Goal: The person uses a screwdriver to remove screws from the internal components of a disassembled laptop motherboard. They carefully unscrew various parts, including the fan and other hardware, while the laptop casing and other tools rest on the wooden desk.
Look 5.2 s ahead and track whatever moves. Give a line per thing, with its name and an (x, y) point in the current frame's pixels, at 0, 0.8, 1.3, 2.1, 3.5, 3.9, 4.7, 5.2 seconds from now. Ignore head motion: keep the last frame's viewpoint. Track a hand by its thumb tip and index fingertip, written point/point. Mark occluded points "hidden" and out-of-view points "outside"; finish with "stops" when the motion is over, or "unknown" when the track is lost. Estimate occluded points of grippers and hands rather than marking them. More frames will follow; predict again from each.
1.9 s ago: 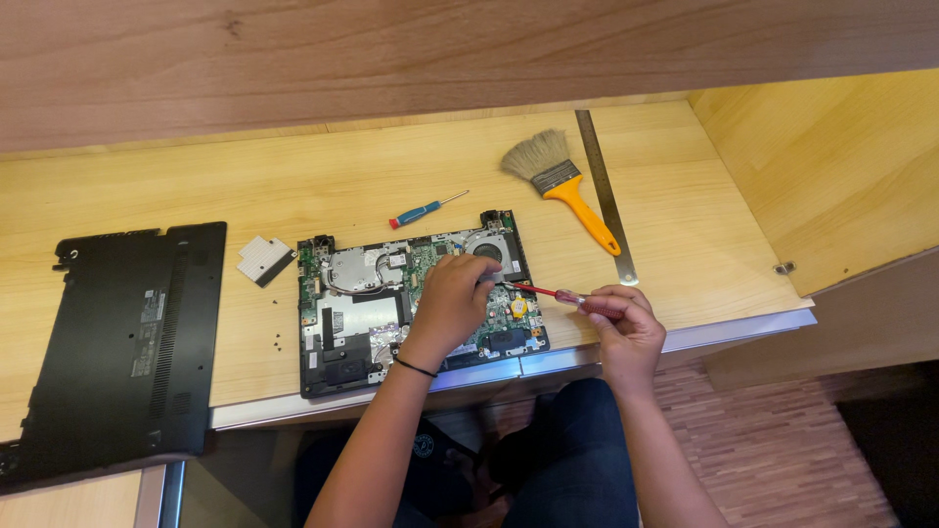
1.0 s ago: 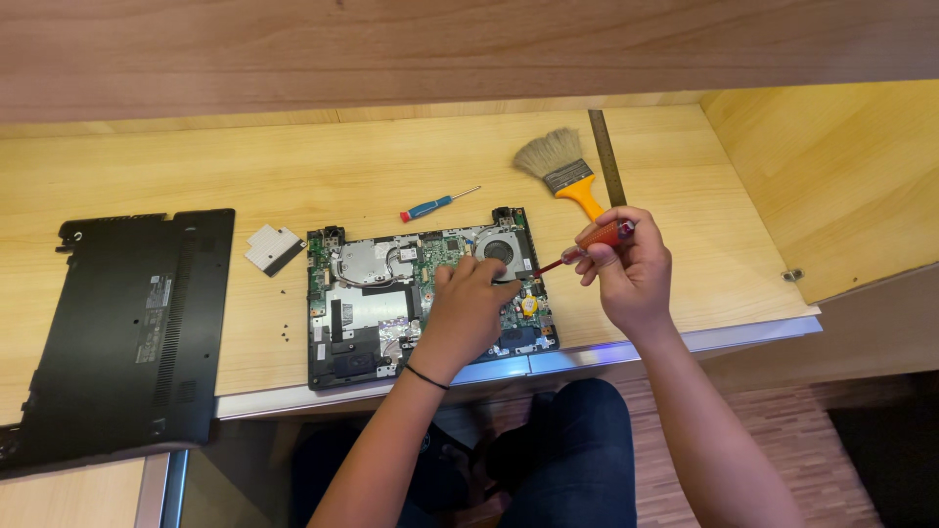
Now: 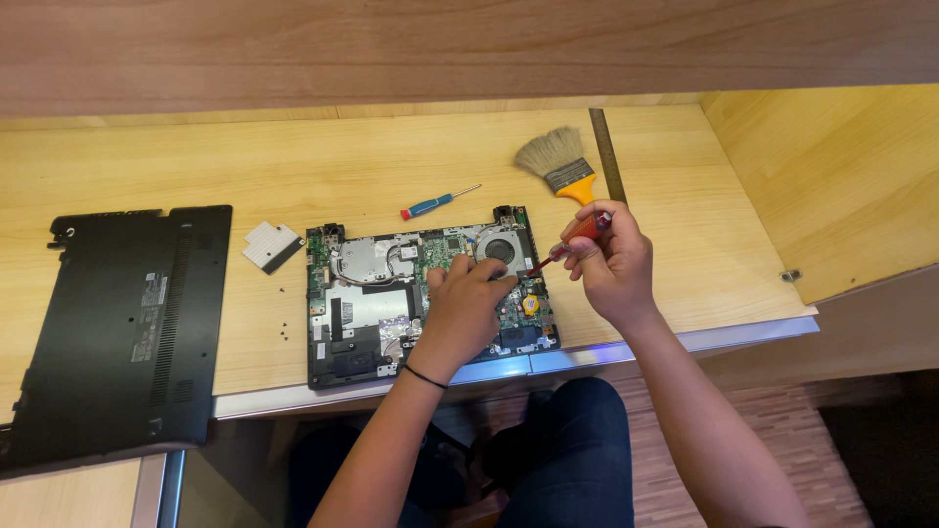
red-handled screwdriver: (569, 243) (566, 242) (562, 240) (556, 242) (545, 231) (535, 230) (558, 232) (590, 273)
left hand: (487, 304)/(515, 285) (485, 301)/(512, 286) (484, 303)/(511, 285) (483, 304)/(510, 285) (553, 254)/(536, 238) (540, 267)/(546, 258) (552, 264)/(560, 228) (499, 279)/(514, 269)
right hand: (572, 236)/(580, 220) (569, 230)/(576, 216) (561, 227)/(568, 211) (553, 238)/(556, 221) (530, 232)/(540, 223) (527, 230)/(541, 210) (546, 231)/(560, 223) (628, 282)/(630, 269)

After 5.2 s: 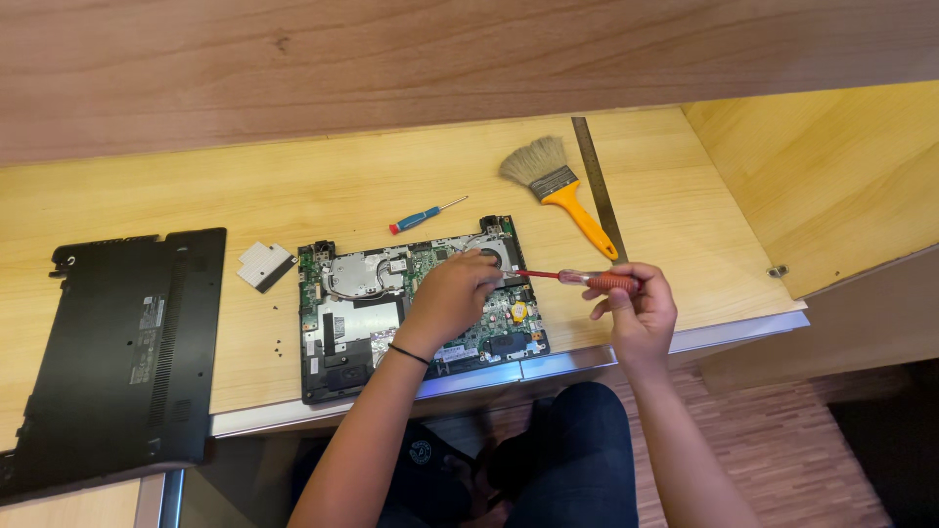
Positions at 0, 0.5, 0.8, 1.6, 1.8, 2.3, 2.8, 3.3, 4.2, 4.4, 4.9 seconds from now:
red-handled screwdriver: (578, 277) (580, 295) (596, 271) (514, 254) (503, 253) (481, 268) (476, 268) (482, 265) (483, 238) (484, 232) (477, 261)
left hand: (489, 288)/(505, 277) (475, 283)/(487, 265) (446, 294)/(462, 279) (437, 359)/(457, 354) (437, 359)/(457, 351) (439, 360)/(459, 348) (442, 318)/(459, 307) (483, 268)/(498, 252) (490, 257)/(482, 258) (485, 264)/(501, 236) (476, 268)/(489, 256)
right hand: (615, 285)/(617, 272) (618, 305)/(622, 298) (645, 281)/(642, 268) (527, 240)/(532, 228) (508, 241)/(508, 233) (467, 211)/(503, 229) (503, 255)/(486, 261) (492, 247)/(480, 233) (461, 225)/(490, 229) (472, 217)/(499, 232) (472, 252)/(475, 257)

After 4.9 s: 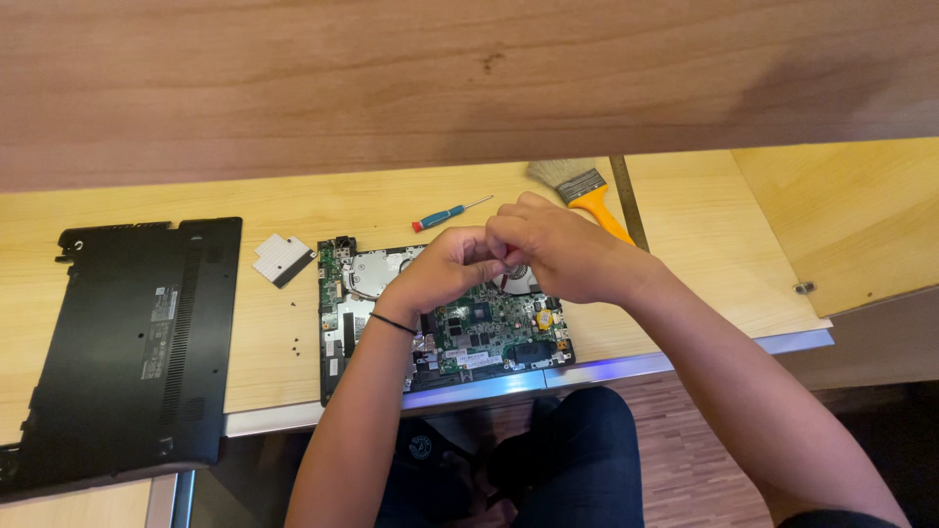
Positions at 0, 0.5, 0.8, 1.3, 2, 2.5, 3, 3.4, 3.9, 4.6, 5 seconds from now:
red-handled screwdriver: (508, 265) (527, 247) (523, 250) (534, 258) (527, 251) (510, 270) (505, 276) hidden hidden (505, 249) (525, 250)
left hand: (503, 272)/(518, 260) (522, 266)/(519, 262) (519, 273)/(518, 263) (472, 280)/(482, 265) (460, 359)/(483, 354) (460, 376)/(480, 369) (463, 374)/(477, 367) (465, 377)/(478, 370) (461, 375)/(476, 368) (516, 271)/(518, 257) (536, 278)/(523, 248)
right hand: (506, 257)/(509, 263) (504, 236)/(539, 223) (501, 241)/(532, 222) (518, 243)/(555, 223) (508, 232)/(538, 239) (495, 240)/(540, 249) (503, 268)/(521, 255) (513, 258)/(527, 262) (523, 285)/(487, 273) (499, 259)/(484, 240) (509, 244)/(522, 238)

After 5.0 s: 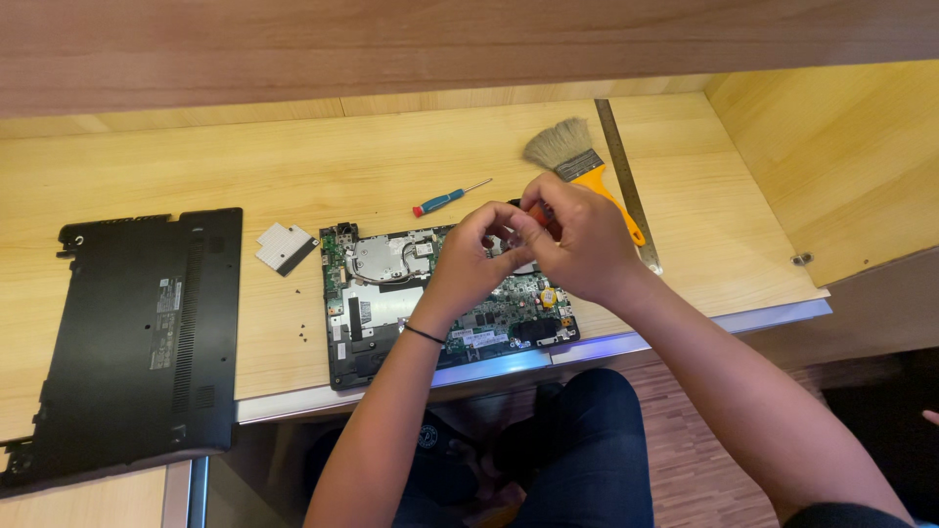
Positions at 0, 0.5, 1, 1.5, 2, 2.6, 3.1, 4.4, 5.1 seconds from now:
red-handled screwdriver: (528, 226) (540, 244) (456, 291) (444, 300) (451, 301) (529, 299) (586, 188) (555, 185) (534, 199)
paintbrush with orange handle: (584, 172) (584, 172) (586, 175) (625, 248) (662, 262) (721, 258) (721, 258) hidden hidden
left hand: (540, 254)/(526, 225) (519, 261)/(530, 244) (446, 301)/(448, 279) (433, 317)/(433, 291) (441, 317)/(449, 308) (508, 314)/(514, 307) (514, 344)/(533, 329) stops
right hand: (512, 220)/(525, 213) (552, 247)/(552, 215) (614, 227)/(608, 211) (671, 302)/(653, 286) (699, 303)/(699, 284) (562, 315)/(566, 266) (587, 180)/(622, 145) (566, 172)/(555, 185) (551, 156)/(553, 158)

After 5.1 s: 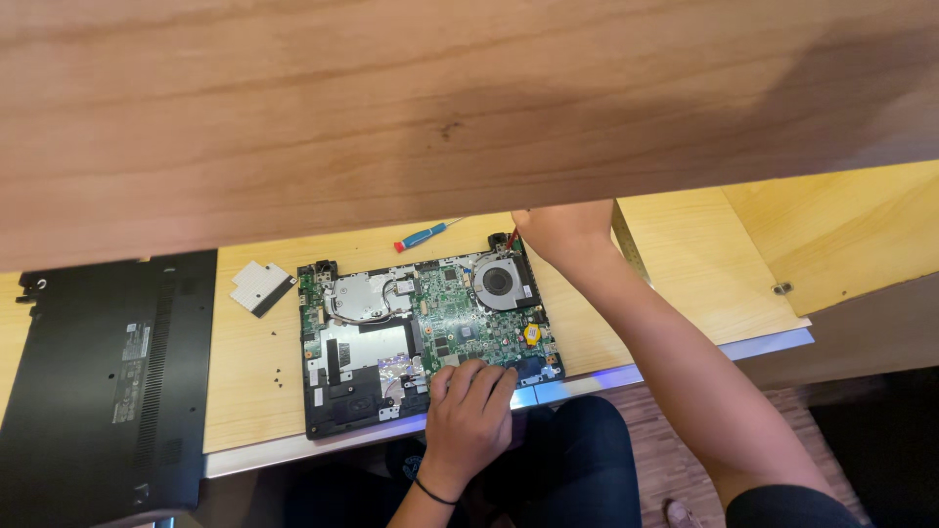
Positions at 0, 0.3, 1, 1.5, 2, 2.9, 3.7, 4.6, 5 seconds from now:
red-handled screwdriver: (516, 233) (520, 229) (530, 217) (534, 231) (552, 262) (609, 392) (541, 465) (543, 348) (502, 354)
open laptop with exposed motherboard: (427, 333) (427, 333) (427, 333) (427, 333) (440, 354) (457, 301) (515, 305) (486, 310) (486, 310)
left hand: (498, 383)/(512, 375) (495, 385)/(512, 373) (503, 392)/(517, 382) (385, 434)/(331, 407) (376, 437)/(331, 421) (394, 283)/(376, 239) (412, 320)/(445, 304) (459, 444)/(428, 389) (461, 436)/(431, 400)
right hand: (532, 191)/(534, 193) (507, 203)/(513, 215) (526, 215)/(532, 204) (514, 242)/(509, 236) (530, 269)/(543, 268) (577, 392)/(575, 382) (509, 436)/(520, 447) (551, 346)/(580, 291) (502, 350)/(525, 315)

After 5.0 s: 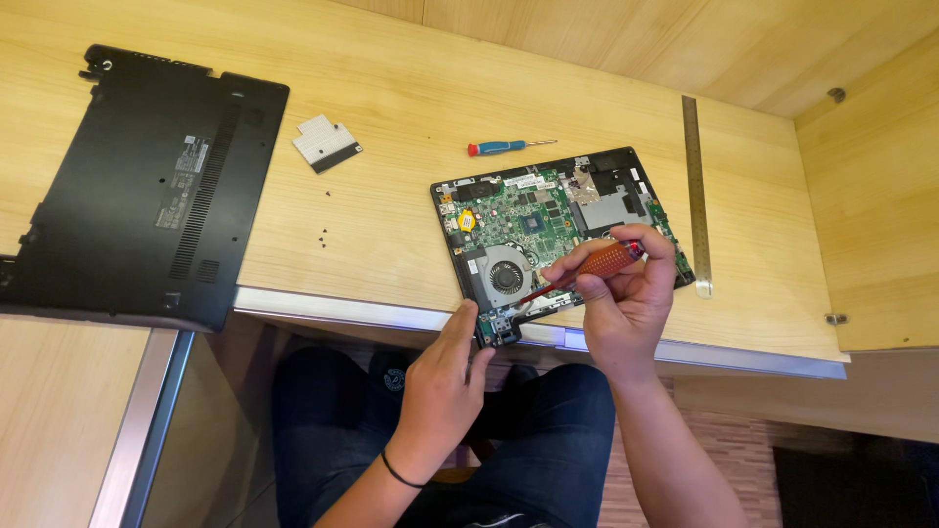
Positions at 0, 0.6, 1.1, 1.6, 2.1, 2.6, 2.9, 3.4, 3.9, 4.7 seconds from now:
red-handled screwdriver: (578, 274) (561, 278) (542, 289) (556, 286) (558, 292) (536, 271) (541, 297) (533, 291) (531, 280) (527, 261)
left hand: (487, 351)/(471, 306) (493, 346)/(482, 300) (498, 348)/(484, 296) (499, 347)/(483, 295) (498, 348)/(483, 296) (497, 347)/(481, 294) (496, 350)/(480, 291) (494, 352)/(482, 287) (526, 292)/(542, 284) (551, 290)/(540, 286)
right hand: (579, 271)/(617, 242) (565, 282)/(589, 250) (542, 291)/(543, 265) (561, 290)/(589, 251) (574, 294)/(600, 267) (524, 242)/(558, 263) (554, 284)/(583, 305) (539, 294)/(576, 299) (525, 300)/(530, 281) (522, 270)/(537, 255)

